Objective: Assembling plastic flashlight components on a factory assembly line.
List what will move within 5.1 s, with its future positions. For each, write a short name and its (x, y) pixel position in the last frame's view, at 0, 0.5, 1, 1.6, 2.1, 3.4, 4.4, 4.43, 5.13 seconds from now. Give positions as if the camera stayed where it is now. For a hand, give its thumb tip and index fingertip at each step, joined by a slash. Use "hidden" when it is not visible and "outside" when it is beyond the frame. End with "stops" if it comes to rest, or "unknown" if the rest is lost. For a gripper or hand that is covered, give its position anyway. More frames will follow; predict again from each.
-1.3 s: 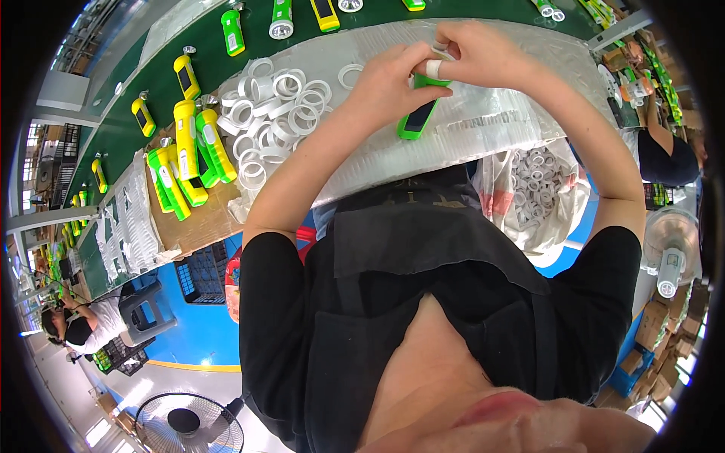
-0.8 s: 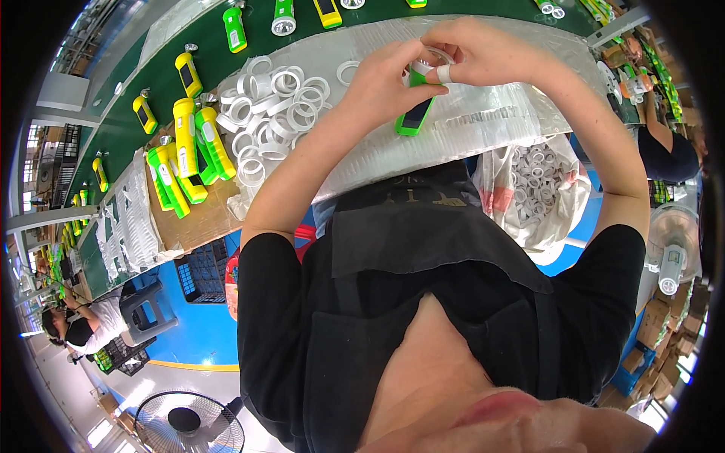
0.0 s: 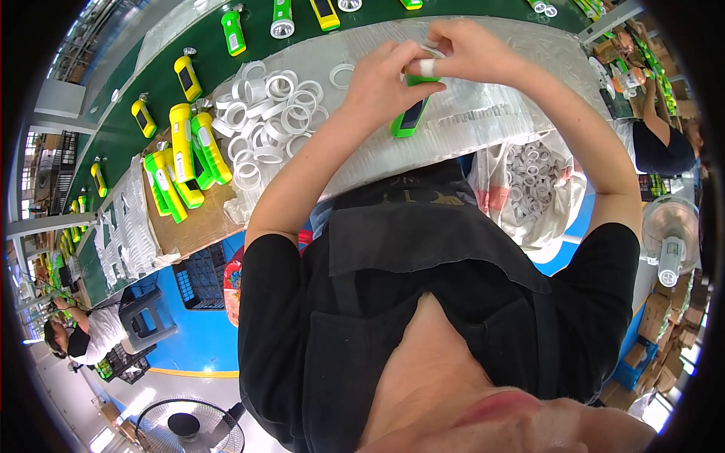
green and yellow flashlight: (412, 105) (411, 98) (394, 83) (272, 8) outside outside stops
yellow and green flashlight: (412, 3) (412, 3) (412, 3) outside outside (461, 133) (427, 119) (425, 119) (410, 68)
white plastic ring: (427, 58) (418, 56) (390, 52) (232, 17) hidden (303, 3) stops
white plastic ring: (343, 76) (343, 76) (343, 76) (343, 76) (343, 76) (343, 76) (343, 76) (343, 76) (366, 27)
left hand: (440, 88)/(425, 62) (432, 85)/(416, 59) (410, 74)/(387, 58) (247, 0)/outside (307, 4)/outside (428, 83)/(420, 59) (412, 108)/(429, 95) (412, 108)/(428, 94) (381, 48)/(364, 30)
right hand: (417, 78)/(415, 42) (420, 64)/(427, 25) (372, 119)/(386, 87) outside outside (461, 100)/(438, 93) (417, 105)/(401, 100) (416, 103)/(401, 98) (396, 55)/(392, 39)

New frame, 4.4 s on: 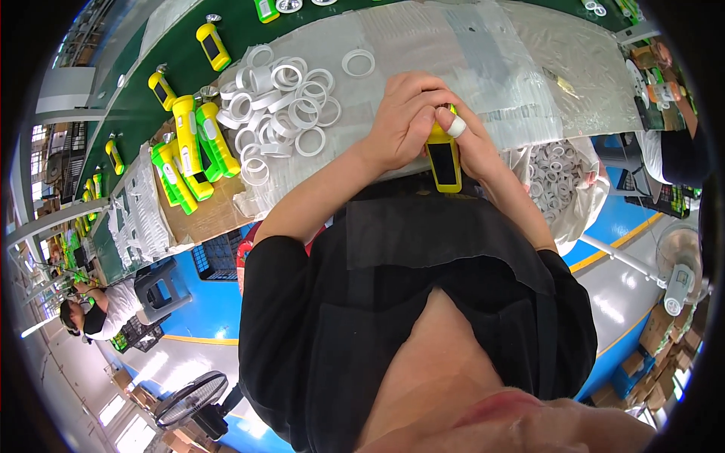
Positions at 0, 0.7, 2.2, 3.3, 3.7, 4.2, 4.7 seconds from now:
yellow and green flashlight: (444, 148) (433, 76) (448, 94) (448, 93) (444, 89) (438, 94) (426, 87)
white plastic ring: (358, 63) (383, 17) (468, 46) (465, 45) (456, 37) (426, 47) (424, 48)
left hand: (433, 111)/(453, 96) (401, 41)/(381, 19) (473, 84)/(461, 49) (477, 78)/(459, 45) (471, 70)/(450, 39) (438, 40)/(429, 31) (371, 0)/outside
right hand: (439, 106)/(423, 94) (419, 47)/(415, 27) (464, 55)/(482, 34) (450, 54)/(484, 34) (446, 55)/(449, 10) (410, 110)/(419, 94) (402, 98)/(411, 73)

